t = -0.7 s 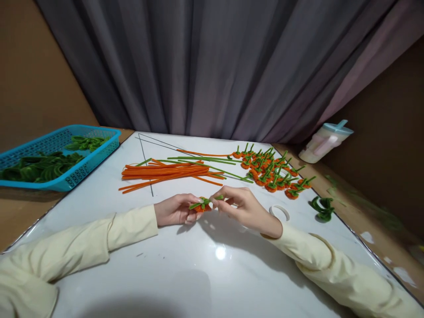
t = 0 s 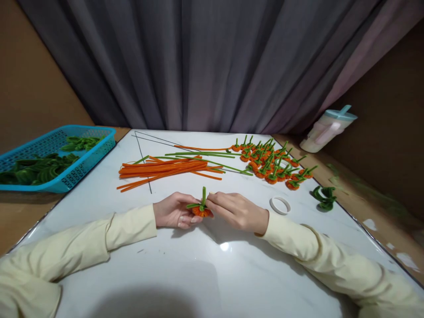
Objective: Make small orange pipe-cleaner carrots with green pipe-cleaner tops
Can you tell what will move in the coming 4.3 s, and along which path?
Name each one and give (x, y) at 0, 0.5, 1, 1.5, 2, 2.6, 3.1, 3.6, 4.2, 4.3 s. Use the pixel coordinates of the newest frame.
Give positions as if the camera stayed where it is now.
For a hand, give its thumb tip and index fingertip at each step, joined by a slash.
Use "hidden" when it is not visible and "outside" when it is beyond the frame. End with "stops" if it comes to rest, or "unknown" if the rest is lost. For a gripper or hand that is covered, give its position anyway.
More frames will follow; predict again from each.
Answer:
left hand: (200, 202)/(206, 217) (205, 203)/(204, 209) (201, 207)/(206, 210) (204, 211)/(199, 216) (203, 212)/(198, 220) (207, 208)/(198, 213) (208, 206)/(209, 201) (208, 203)/(207, 199) (209, 210)/(202, 205) (210, 211)/(201, 207)
right hand: (215, 210)/(205, 206) (213, 200)/(211, 204) (210, 209)/(217, 213) (207, 207)/(213, 216) (204, 209)/(208, 218) (207, 202)/(210, 212) (210, 200)/(216, 212) (219, 203)/(209, 200) (220, 204)/(210, 207) (220, 207)/(211, 210)

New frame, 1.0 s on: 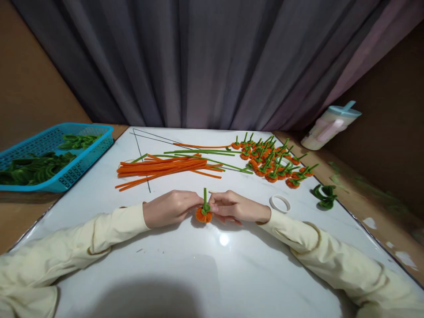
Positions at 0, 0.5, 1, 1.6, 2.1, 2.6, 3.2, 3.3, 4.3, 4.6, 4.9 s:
orange pipe-cleaner carrot with green top: (204, 212) (204, 213) (202, 212) (201, 206) (205, 205) (205, 203) (205, 209) (207, 211) (206, 212) stops
left hand: (199, 207)/(205, 210) (203, 211)/(198, 216) (202, 212)/(197, 220) (206, 208)/(197, 213) (207, 206)/(208, 201) (206, 203)/(206, 198) (208, 210)/(201, 205) (209, 212)/(200, 207) (207, 213)/(202, 207) (208, 214)/(203, 208) (205, 215)/(206, 214)
right hand: (209, 209)/(216, 213) (206, 207)/(212, 216) (203, 209)/(207, 218) (205, 202)/(209, 212) (209, 200)/(214, 212) (218, 203)/(208, 201) (218, 204)/(209, 207) (218, 208)/(210, 210) (219, 219)/(215, 217) (220, 215)/(216, 222) (223, 210)/(213, 219)

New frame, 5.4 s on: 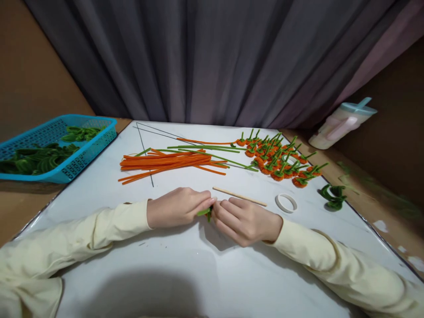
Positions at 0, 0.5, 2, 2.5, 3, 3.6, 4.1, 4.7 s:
orange pipe-cleaner carrot with green top: (208, 213) (208, 213) (209, 201) (210, 206) (211, 206) (209, 202) stops
left hand: (212, 201)/(198, 210) (209, 202)/(201, 211) (207, 208)/(213, 196) (207, 207)/(208, 206) (209, 207)/(211, 208) (206, 202)/(207, 206) (206, 205)/(206, 206) (205, 209)/(205, 204)
right hand: (215, 220)/(216, 217) (216, 216)/(213, 216) (214, 200)/(218, 203) (212, 203)/(219, 206) (214, 204)/(220, 206) (214, 200)/(213, 200) (217, 208)/(216, 208) (216, 208)/(215, 207)

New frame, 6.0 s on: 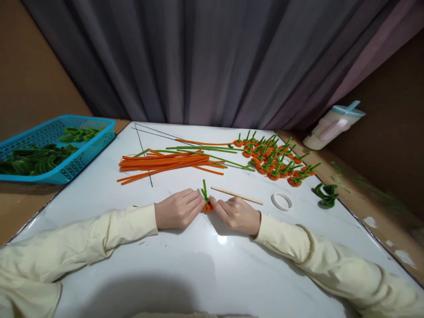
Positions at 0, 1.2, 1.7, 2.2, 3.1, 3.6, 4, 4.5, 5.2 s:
orange pipe-cleaner carrot with green top: (207, 204) (211, 197) (206, 210) (207, 206) (208, 206) (207, 207) (207, 209) (209, 214) (209, 204)
left hand: (203, 207)/(205, 206) (210, 204)/(210, 195) (215, 198)/(203, 208) (206, 197)/(205, 206) (204, 197)/(205, 202) (204, 201)/(209, 202) (205, 204)/(208, 208) (209, 200)/(207, 209) (206, 194)/(206, 203)
right hand: (218, 207)/(210, 198) (216, 204)/(220, 210) (210, 216)/(212, 214) (212, 205)/(214, 207) (216, 205)/(210, 204) (214, 209)/(207, 212) (205, 205)/(206, 213) (204, 210)/(209, 218) (209, 205)/(208, 211)

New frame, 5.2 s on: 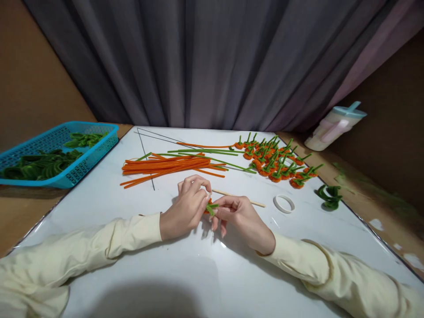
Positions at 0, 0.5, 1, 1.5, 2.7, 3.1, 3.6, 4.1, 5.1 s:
orange pipe-cleaner carrot with green top: (210, 208) (208, 210) (209, 214) (211, 206) (210, 201) (211, 198) (208, 192) (208, 191) (213, 200)
thin wooden stick: (238, 199) (238, 199) (238, 199) (238, 199) (238, 199) (233, 199) (235, 198) (244, 203) (245, 227)
left hand: (207, 197)/(207, 207) (207, 197)/(207, 209) (210, 201)/(209, 214) (208, 200)/(210, 208) (209, 193)/(205, 203) (206, 194)/(208, 204) (205, 194)/(208, 199) (205, 192)/(208, 195) (211, 198)/(212, 204)
right hand: (210, 208)/(209, 214) (210, 204)/(209, 209) (211, 206)/(215, 213) (212, 199)/(213, 206) (227, 183)/(229, 188) (231, 201)/(225, 193) (240, 207)/(234, 199) (231, 196)/(222, 193) (216, 202)/(208, 194)

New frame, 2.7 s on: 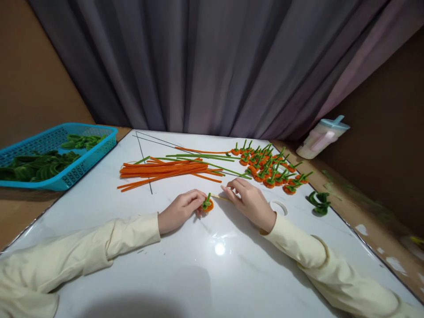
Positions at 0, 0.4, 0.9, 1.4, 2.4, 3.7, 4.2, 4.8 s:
orange pipe-cleaner carrot with green top: (207, 205) (208, 202) (206, 196) (206, 195) (210, 204) (211, 209) (209, 211) (207, 206)
thin wooden stick: (229, 201) (230, 203) (231, 202) (240, 206) (240, 229) hidden hidden (243, 202)
left hand: (207, 197)/(203, 207) (204, 198)/(205, 208) (203, 198)/(206, 203) (203, 196)/(206, 199) (209, 202)/(210, 208) (211, 206)/(209, 211) (212, 206)/(212, 211) (207, 201)/(206, 207)
right hand: (224, 188)/(226, 193) (228, 206)/(221, 198) (236, 212)/(231, 204) (228, 200)/(219, 198) (214, 206)/(205, 198) (224, 216)/(207, 200) (227, 217)/(207, 205) (228, 202)/(218, 199)

